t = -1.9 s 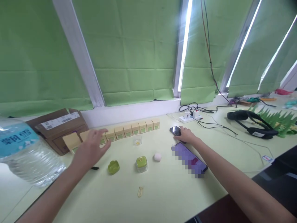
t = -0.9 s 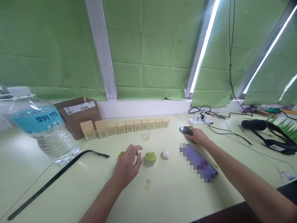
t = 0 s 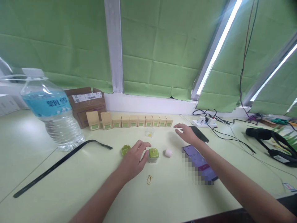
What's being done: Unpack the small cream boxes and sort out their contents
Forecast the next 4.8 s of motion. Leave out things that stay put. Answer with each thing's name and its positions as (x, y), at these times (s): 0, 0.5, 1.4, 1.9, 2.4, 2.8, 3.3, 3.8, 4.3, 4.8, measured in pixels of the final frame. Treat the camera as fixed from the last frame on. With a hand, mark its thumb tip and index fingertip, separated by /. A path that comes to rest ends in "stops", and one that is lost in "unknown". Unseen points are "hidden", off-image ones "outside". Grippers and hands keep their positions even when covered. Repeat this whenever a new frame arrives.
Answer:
green plastic lid: (154, 152) (154, 153) (152, 142) (152, 144) (154, 145) (153, 145) (146, 141) (150, 146) (150, 146) (148, 142)
small clear plastic cup: (153, 159) (154, 154) (155, 144) (156, 146) (159, 147) (159, 147) (166, 139) (158, 135) stops
small white rounded piece: hidden hidden hidden hidden hidden hidden (151, 140) (154, 148) (154, 148) (154, 143)
gold clasp with loop: (154, 151) (154, 151) (151, 145) (148, 142) (148, 142) (146, 144) hidden hidden hidden hidden
left hand: (147, 151)/(151, 149) (152, 162)/(156, 151) (153, 142)/(153, 139) (157, 144)/(152, 142) (152, 141)/(150, 147) (152, 140)/(150, 145) (145, 136)/(142, 141) (150, 139)/(147, 145) (150, 139)/(147, 145) (148, 137)/(145, 141)
right hand: (177, 130)/(174, 128) (152, 155)/(148, 148) (153, 151)/(153, 136) (151, 154)/(152, 138) (155, 152)/(153, 139) (156, 152)/(154, 138) (163, 142)/(165, 131) (156, 138)/(160, 131) (162, 132)/(162, 130) (152, 151)/(155, 137)

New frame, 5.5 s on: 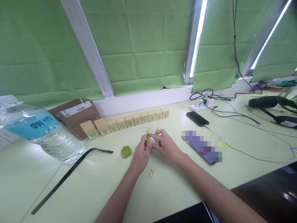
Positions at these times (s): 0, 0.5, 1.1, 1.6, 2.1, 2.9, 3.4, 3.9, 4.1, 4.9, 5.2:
small white rounded piece: (153, 140) (153, 140) (154, 143) (155, 144) (155, 144) (154, 141) (155, 138) (160, 132) (166, 131) hidden hidden
left hand: (151, 141)/(151, 135) (150, 140)/(153, 137) (151, 142)/(152, 139) (152, 143)/(154, 140) (152, 143)/(154, 142) (152, 140)/(153, 140) (149, 139)/(151, 138) (146, 137)/(148, 136) (146, 138)/(148, 136) (148, 138)/(150, 136) (151, 140)/(150, 137)
right hand: (152, 144)/(147, 134) (151, 145)/(148, 136) (153, 146)/(149, 139) (153, 147)/(151, 142) (154, 147)/(152, 142) (153, 144)/(152, 139) (155, 140)/(154, 134) (160, 134)/(157, 128) (166, 133)/(164, 127) (164, 133)/(161, 132) (152, 146)/(151, 141)

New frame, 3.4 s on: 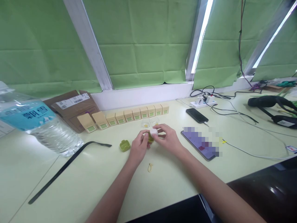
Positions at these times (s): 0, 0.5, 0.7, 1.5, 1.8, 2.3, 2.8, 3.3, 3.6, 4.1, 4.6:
green plastic lid: (150, 138) (148, 136) (148, 136) (150, 136) (153, 135) (154, 133) (153, 133) (153, 133) (152, 134) (153, 132) (151, 135)
small white rounded piece: (154, 133) (159, 127) (166, 126) hidden hidden hidden hidden hidden hidden hidden hidden
left hand: (148, 134)/(150, 133) (145, 132)/(147, 131) (145, 133)/(147, 131) (147, 133)/(149, 131) (150, 135)/(149, 132) (151, 138)/(152, 136) (150, 138)/(152, 136) (150, 138)/(152, 139) (150, 139)/(151, 140) (154, 139)/(150, 127) (153, 140)/(154, 128)
right hand: (154, 135)/(153, 129) (159, 129)/(157, 124) (165, 129)/(163, 123) (163, 128)/(161, 127) (151, 141)/(150, 136) (154, 136)/(156, 134) (154, 134)/(154, 133) (153, 136)/(152, 135) (152, 137)/(151, 136) (152, 135)/(152, 133) (154, 135)/(151, 136)

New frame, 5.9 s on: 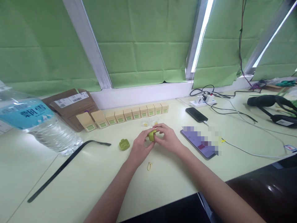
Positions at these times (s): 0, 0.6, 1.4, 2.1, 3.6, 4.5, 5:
green plastic lid: (152, 135) (152, 135) (151, 134) (145, 132) (117, 132) (120, 138) (120, 137)
gold clasp with loop: hidden (155, 132) (154, 132) (158, 131) (149, 155) stops
left hand: (153, 141)/(155, 130) (154, 141)/(155, 130) (153, 139)/(154, 129) (148, 137)/(146, 127) (121, 131)/(115, 127) (118, 134)/(118, 134) (113, 123)/(113, 116)
right hand: (154, 136)/(153, 136) (155, 138)/(155, 137) (155, 136)/(155, 136) (159, 131)/(158, 132) (152, 147)/(153, 152) stops

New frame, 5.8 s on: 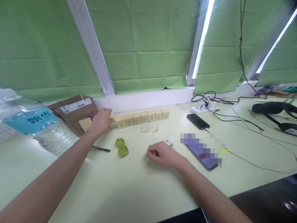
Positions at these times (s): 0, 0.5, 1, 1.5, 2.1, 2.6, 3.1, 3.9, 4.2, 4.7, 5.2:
small cream box with green label: (110, 116) (149, 134) (147, 142) (150, 139) (130, 144) (139, 146) (139, 147) (142, 146) (141, 146) (142, 147) (148, 152)
left hand: (111, 120)/(113, 112) (150, 133)/(144, 124) (147, 141)/(140, 130) (152, 143)/(147, 132) (147, 139)/(135, 130) (154, 144)/(143, 137) (153, 146)/(144, 137) (155, 147)/(146, 137) (154, 146)/(146, 136) (156, 148)/(148, 137) (161, 156)/(153, 140)
right hand: (150, 155)/(150, 160) (153, 140)/(157, 125) (150, 144)/(150, 131) (152, 141)/(155, 126) (152, 145)/(145, 137) (154, 141)/(149, 132) (152, 144)/(147, 132) (151, 144)/(148, 136) (150, 143)/(148, 137) (151, 143)/(150, 138) (157, 136)/(155, 140)

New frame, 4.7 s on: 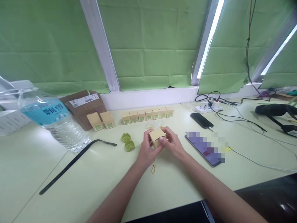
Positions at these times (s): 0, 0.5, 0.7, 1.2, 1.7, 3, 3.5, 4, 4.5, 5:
small cream box with green label: (157, 137) (163, 142) (162, 142) (154, 136) (155, 137) (156, 138) (157, 138) (158, 138) (158, 138) (154, 137)
small case with green lid: hidden hidden hidden hidden hidden (157, 139) (159, 138) (160, 137) (161, 136) (167, 132)
left hand: (164, 142)/(155, 132) (168, 150)/(160, 135) (168, 150)/(161, 135) (160, 140)/(151, 129) (161, 142)/(152, 132) (160, 143)/(154, 135) (157, 143)/(160, 136) (159, 144)/(161, 135) (160, 144)/(159, 128) (158, 143)/(153, 128)
right hand: (159, 138)/(157, 133) (164, 131)/(162, 135) (166, 130)/(161, 134) (159, 136)/(157, 130) (161, 132)/(159, 131) (165, 134)/(159, 134) (161, 139)/(157, 140) (161, 135)/(158, 136) (164, 131)/(161, 133) (172, 127)/(169, 128)

